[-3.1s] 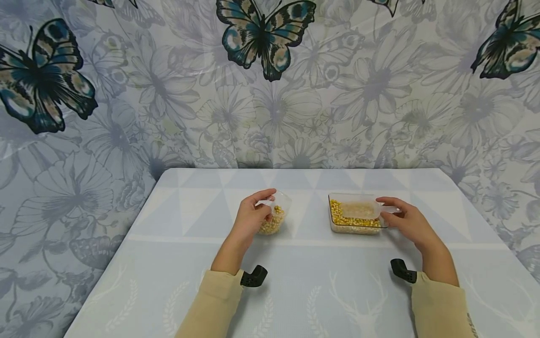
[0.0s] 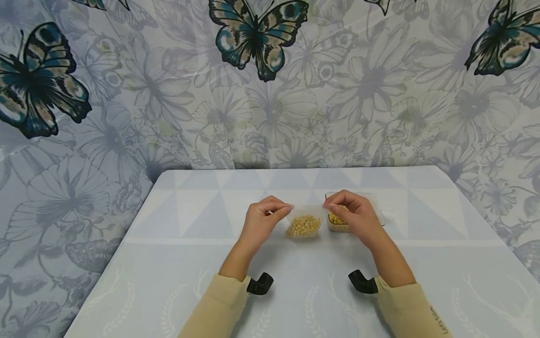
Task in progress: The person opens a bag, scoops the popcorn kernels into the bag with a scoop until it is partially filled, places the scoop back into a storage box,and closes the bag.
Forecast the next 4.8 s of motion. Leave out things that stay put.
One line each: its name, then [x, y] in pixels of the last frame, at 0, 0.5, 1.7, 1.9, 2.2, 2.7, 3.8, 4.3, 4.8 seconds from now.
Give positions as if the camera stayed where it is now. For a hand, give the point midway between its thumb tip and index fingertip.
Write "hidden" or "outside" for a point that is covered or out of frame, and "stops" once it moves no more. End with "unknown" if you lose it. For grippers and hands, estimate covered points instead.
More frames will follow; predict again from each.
small clear zip bag of popcorn kernels: [305, 223] [304, 228] [307, 226] [305, 226] [304, 226] [303, 228] [301, 233] stops
left hand: [291, 209] [290, 213] [291, 215] [290, 214] [290, 214] [294, 216] [300, 221] stops
right hand: [329, 208] [325, 210] [326, 211] [321, 212] [320, 213] [317, 217] [311, 222] [315, 218] [311, 220]

